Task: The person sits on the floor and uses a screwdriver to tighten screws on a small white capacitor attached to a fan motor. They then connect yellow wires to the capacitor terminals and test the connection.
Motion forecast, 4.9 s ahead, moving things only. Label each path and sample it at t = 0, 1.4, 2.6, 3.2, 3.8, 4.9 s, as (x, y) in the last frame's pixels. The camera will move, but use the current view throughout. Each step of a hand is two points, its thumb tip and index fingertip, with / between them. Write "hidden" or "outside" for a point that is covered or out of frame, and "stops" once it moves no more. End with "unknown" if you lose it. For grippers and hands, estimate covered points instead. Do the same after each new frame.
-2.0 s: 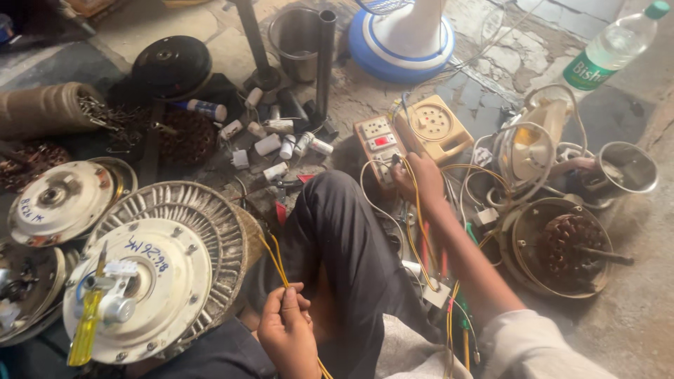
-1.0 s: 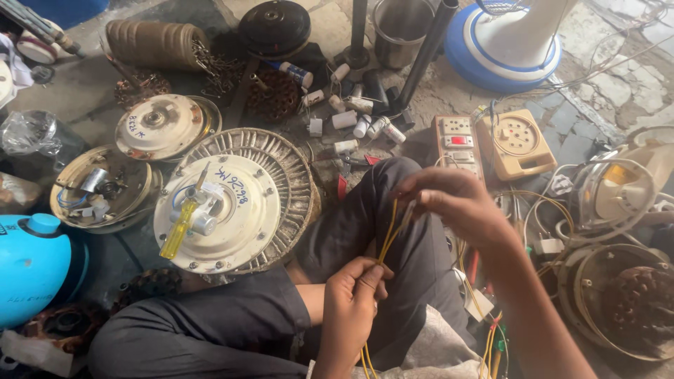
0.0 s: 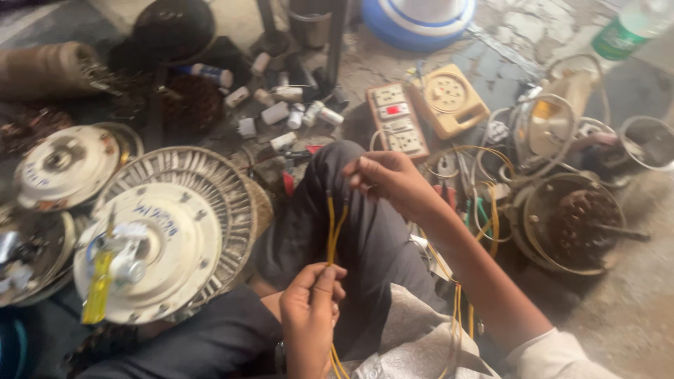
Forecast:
yellow test wires with black plug: (331, 258) (311, 257) (295, 262) (295, 260) (293, 260) (266, 230)
left hand: (332, 271)/(343, 274) (311, 266)/(320, 265) (297, 272)/(313, 270) (284, 279)/(297, 278) (291, 278)/(301, 272) (93, 282)/(64, 296)
right hand: (369, 163)/(357, 172) (426, 123)/(428, 118) (325, 249)/(318, 236) (307, 234)/(307, 233) (302, 232)/(301, 230) (262, 226)/(260, 236)

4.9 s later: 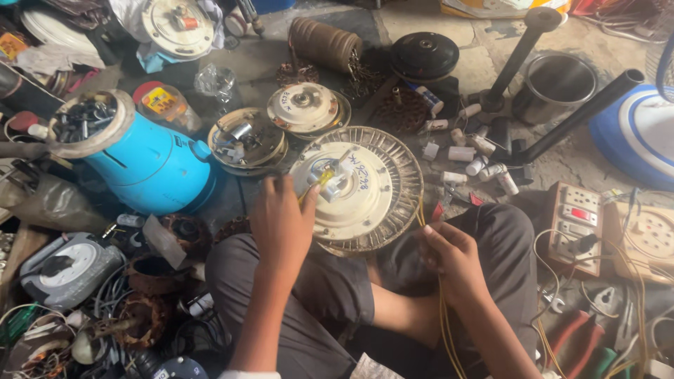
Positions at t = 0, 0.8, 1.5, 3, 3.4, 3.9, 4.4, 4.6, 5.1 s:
white ceiling fan motor with capacitor: (341, 189) (337, 185) (335, 187) (356, 216) (362, 219) (362, 223) stops
yellow-handled screwdriver: (319, 183) (325, 187) (326, 194) (335, 232) (339, 237) (343, 240) stops
yellow test wires with black plug: (428, 234) (387, 190) (378, 193) (400, 219) (406, 219) (406, 221) (406, 221) stops
left hand: (316, 187)/(293, 184) (325, 195)/(332, 211) (339, 201)/(336, 217) (351, 247)/(350, 261) (356, 250)/(352, 269) (360, 255)/(355, 274) stops
right hand: (427, 228)/(419, 235) (388, 190)/(385, 202) (381, 191)/(377, 202) (403, 218)/(394, 226) (412, 220)/(404, 231) (417, 225)/(410, 232) (416, 227)/(408, 235) (417, 229)/(408, 237) (413, 230)/(405, 230)

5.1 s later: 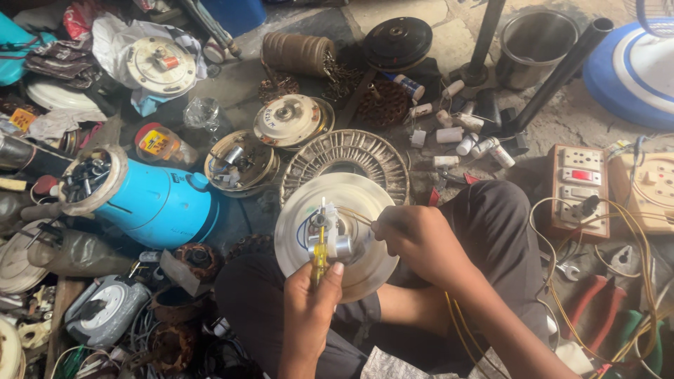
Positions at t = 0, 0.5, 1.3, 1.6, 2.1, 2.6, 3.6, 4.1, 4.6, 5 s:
white ceiling fan motor with capacitor: (337, 237) (328, 238) (338, 232) (339, 229) (343, 232) (344, 228) (357, 231) (360, 231) (361, 225) (360, 212)
yellow-handled screwdriver: (320, 255) (312, 256) (321, 249) (323, 246) (327, 244) (326, 238) (337, 246) (343, 244) (347, 239) (349, 224)
yellow test wires with black plug: (374, 223) (353, 221) (367, 217) (372, 216) (373, 224) (462, 187) (442, 167) (443, 164) (441, 163) (399, 130)
left hand: (339, 267)/(337, 286) (331, 265)/(326, 288) (339, 259)/(334, 282) (341, 257)/(337, 280) (345, 254)/(340, 279) (342, 252)/(340, 275) (357, 257)/(360, 276) (360, 258)/(364, 278) (364, 254)/(368, 270) (362, 237)/(362, 250)
right hand: (386, 230)/(380, 232) (375, 222)/(372, 225) (389, 217)/(383, 215) (388, 215)/(386, 213) (393, 214)/(391, 208) (464, 175)/(457, 177) (443, 165)/(434, 164) (440, 158)/(430, 159) (437, 160)/(428, 161) (431, 156)/(425, 156)

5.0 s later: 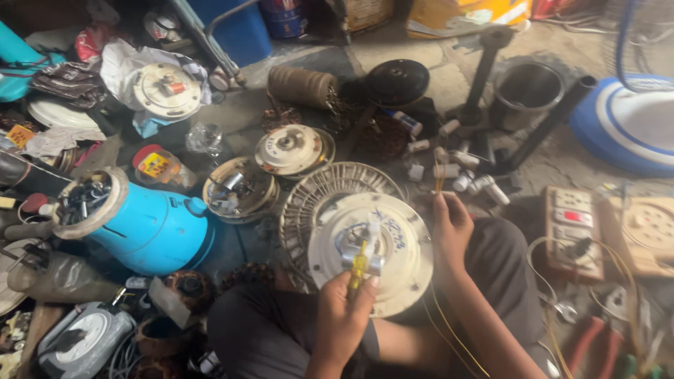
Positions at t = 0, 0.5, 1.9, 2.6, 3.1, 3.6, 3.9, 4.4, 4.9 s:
white ceiling fan motor with capacitor: (371, 254) (332, 216) (346, 227) stops
yellow-handled screwdriver: (359, 266) (332, 241) (446, 261) (465, 261) (598, 286) (490, 294) (492, 328) (650, 364) (610, 347)
yellow test wires with black plug: (438, 189) (384, 162) (492, 278) (504, 269) outside outside stops
left hand: (373, 281)/(372, 295) (341, 246)/(346, 256) (475, 273)/(471, 270) (494, 273)/(489, 269) (628, 303)/(623, 293) (494, 306)/(504, 300) (507, 344)/(492, 313) (404, 326)/(397, 306) (391, 319)/(390, 308)
right hand: (437, 198)/(431, 197) (407, 182)/(404, 183) (598, 265)/(596, 263) (644, 258)/(650, 291) (577, 337)/(563, 325) (644, 359)/(637, 364) (511, 320)/(494, 316) (655, 360)/(646, 366) outside

